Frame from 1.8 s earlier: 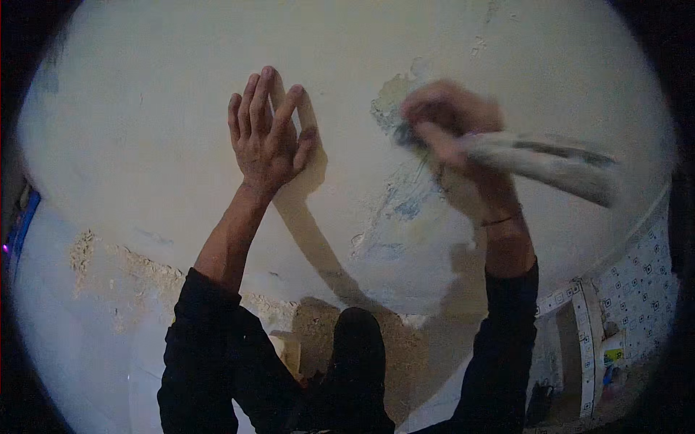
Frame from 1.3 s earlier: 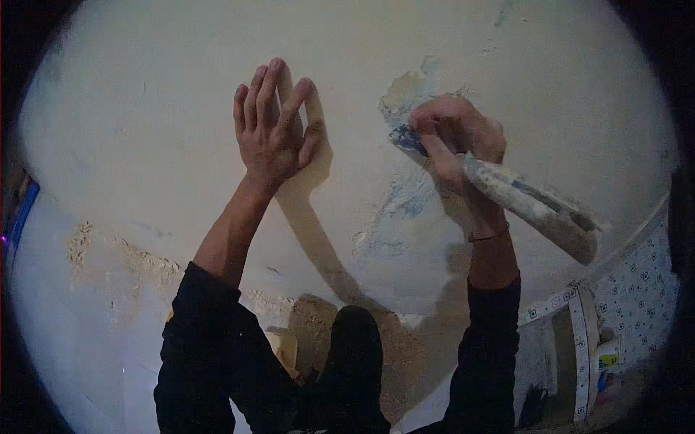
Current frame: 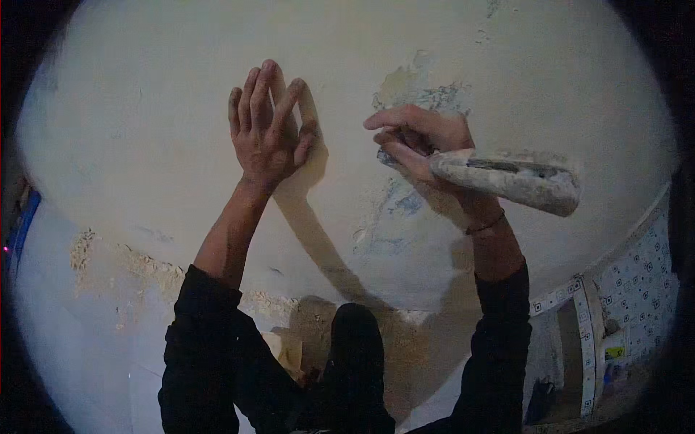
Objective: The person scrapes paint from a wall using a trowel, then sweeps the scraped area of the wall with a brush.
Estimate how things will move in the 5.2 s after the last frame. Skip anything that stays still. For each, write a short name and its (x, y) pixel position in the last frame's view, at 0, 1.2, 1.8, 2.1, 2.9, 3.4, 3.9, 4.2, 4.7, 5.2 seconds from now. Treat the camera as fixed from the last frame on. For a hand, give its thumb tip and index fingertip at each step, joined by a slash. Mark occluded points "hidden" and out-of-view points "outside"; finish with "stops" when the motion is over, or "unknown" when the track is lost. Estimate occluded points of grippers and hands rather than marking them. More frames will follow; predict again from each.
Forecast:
pointed metal trowel with wooden handle: (443, 164) (455, 190) (476, 220) (463, 227) (465, 223) (467, 233) (452, 237) (448, 237) (443, 234) (455, 225)
left hand: (311, 120)/(300, 83) (305, 120)/(293, 82) (305, 114)/(294, 76) (300, 108)/(291, 71) (313, 108)/(307, 71) (311, 112)/(300, 77) (301, 116)/(293, 79) (307, 113)/(299, 76) stops
right hand: (387, 140)/(382, 127) (421, 152)/(427, 141) (462, 172)/(466, 169) (451, 167)/(451, 169) (460, 173)/(452, 167) (460, 179)/(449, 175) (462, 195)/(455, 201) (448, 178)/(443, 196) (463, 192)/(455, 195) (478, 182)/(463, 196)

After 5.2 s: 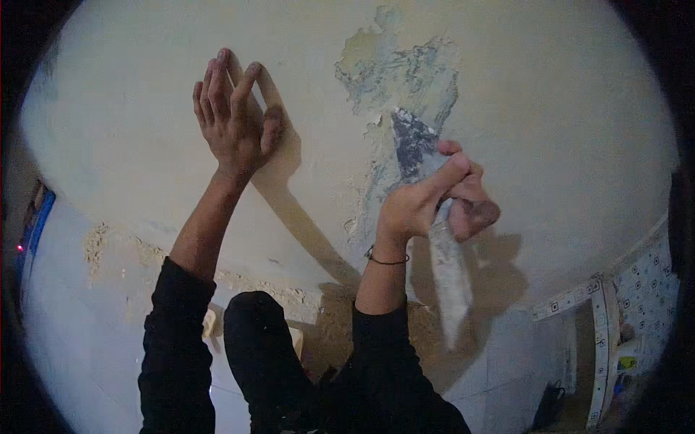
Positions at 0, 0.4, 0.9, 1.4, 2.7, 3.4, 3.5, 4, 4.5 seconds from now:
pointed metal trowel with wooden handle: (440, 215) (442, 225) (436, 219) (444, 206) (435, 125) (457, 109) (493, 102) (458, 139) (431, 153)
left hand: (278, 101)/(258, 63) (280, 98)/(265, 61) (284, 104)/(265, 65) (284, 110)/(265, 69) (308, 110)/(288, 67) (294, 103)/(279, 65) (295, 105)/(279, 66) (293, 102)/(277, 63) (273, 133)/(263, 91)
right hand: (467, 162)/(451, 180) (453, 167)/(445, 179) (459, 168)/(446, 189) (423, 177)/(432, 168) (436, 95)/(442, 81) (409, 79)/(404, 72) (414, 83)/(410, 80) (409, 109)/(404, 100) (389, 114)/(383, 111)

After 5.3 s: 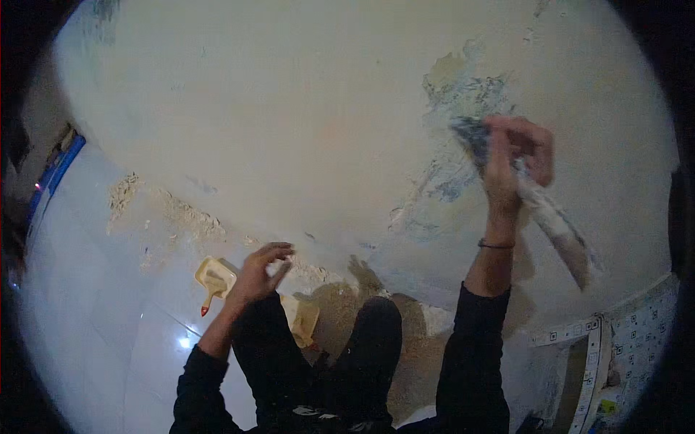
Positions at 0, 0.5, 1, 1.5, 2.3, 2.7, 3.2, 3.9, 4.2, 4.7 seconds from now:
pointed metal trowel with wooden handle: (521, 176) (490, 181) (492, 186) (418, 270) (323, 232) (378, 188) (393, 177) (379, 175) (376, 190) (384, 191)
left hand: (289, 262)/(290, 248) (323, 279)/(325, 271) (324, 281)/(325, 274) (334, 276)/(335, 261) (314, 277)/(307, 258) (368, 228)/(368, 221) (383, 215)/(388, 218) (365, 211)/(366, 214) (366, 225)/(366, 219) (371, 229)/(372, 222)
right hand: (459, 120)/(464, 115) (471, 124)/(474, 117) (477, 137)/(474, 125) (395, 239)/(398, 236) (414, 280)/(413, 271) (361, 298)/(361, 295) (337, 321)/(336, 315) (333, 323)/(332, 317) (328, 322)/(326, 312) (335, 316)/(334, 309)

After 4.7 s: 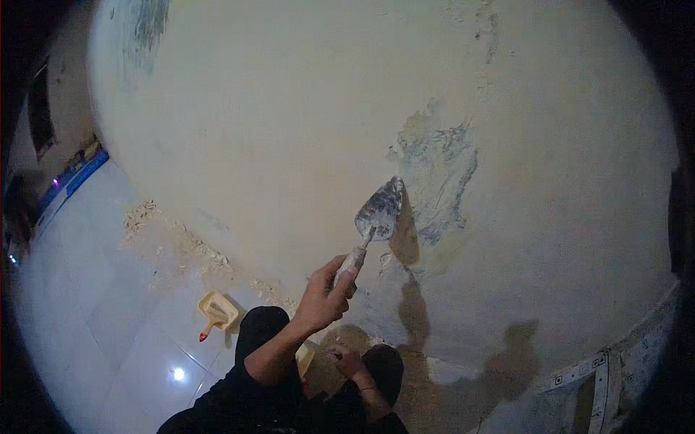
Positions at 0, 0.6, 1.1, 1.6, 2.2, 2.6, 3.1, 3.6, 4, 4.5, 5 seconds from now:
pointed metal trowel with wooden handle: (368, 235) (373, 228) (392, 214) (418, 227) (409, 218) (406, 226) (411, 264) (401, 295) (400, 284) (461, 276) (473, 265)
left hand: (354, 267)/(358, 264) (357, 252)/(370, 254) (369, 241)/(388, 240) (398, 253)/(420, 257) (386, 244)/(416, 246) (384, 248)/(416, 250) (393, 288)/(413, 285) (387, 313)/(402, 322) (402, 311)/(409, 314) (344, 270)/(350, 266) (351, 186)/(341, 158)
right hand: (329, 358)/(329, 351) (332, 368)/(332, 362) (333, 359)/(332, 353) (339, 358)/(342, 352) (332, 361)/(333, 356) (337, 336)/(341, 330) (370, 334)/(414, 304) (382, 330)/(412, 295) (411, 297)/(410, 281) (459, 268)/(468, 264) (466, 236)/(474, 226)

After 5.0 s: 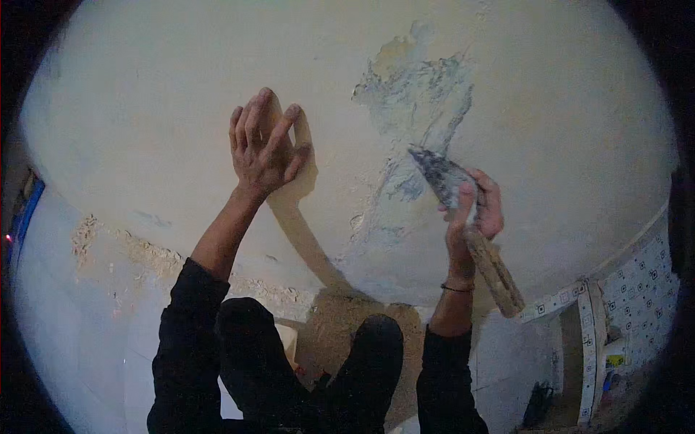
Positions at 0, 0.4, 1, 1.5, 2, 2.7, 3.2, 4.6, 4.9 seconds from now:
pointed metal trowel with wooden handle: (471, 215) (486, 198) (496, 191) (480, 177) (473, 171) (482, 192) (463, 185) stops
right hand: (460, 184)/(466, 171) (475, 153)/(481, 146) (472, 139)/(476, 134) (454, 132)/(450, 127) (441, 125)/(439, 122) (457, 146)/(459, 142) (442, 143)/(444, 139) (451, 134)/(452, 133) (448, 133)/(448, 130)

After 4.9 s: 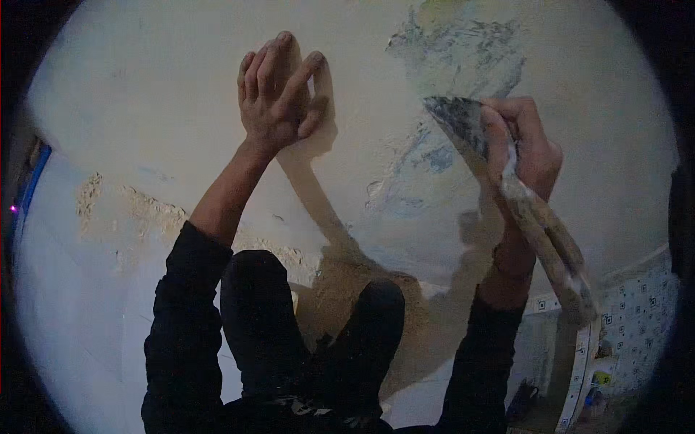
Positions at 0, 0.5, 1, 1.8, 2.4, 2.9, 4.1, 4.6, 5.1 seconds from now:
pointed metal trowel with wooden handle: (507, 174) (493, 170) (484, 175) (477, 152) (480, 159) (499, 157) hidden (457, 417) (407, 427)
right hand: (497, 112)/(495, 108) (474, 112)/(479, 111) (479, 114)/(483, 109) (498, 128)/(487, 109) (493, 133)/(479, 123) (511, 140)/(490, 137) outside (446, 421)/(448, 415) outside/(397, 427)

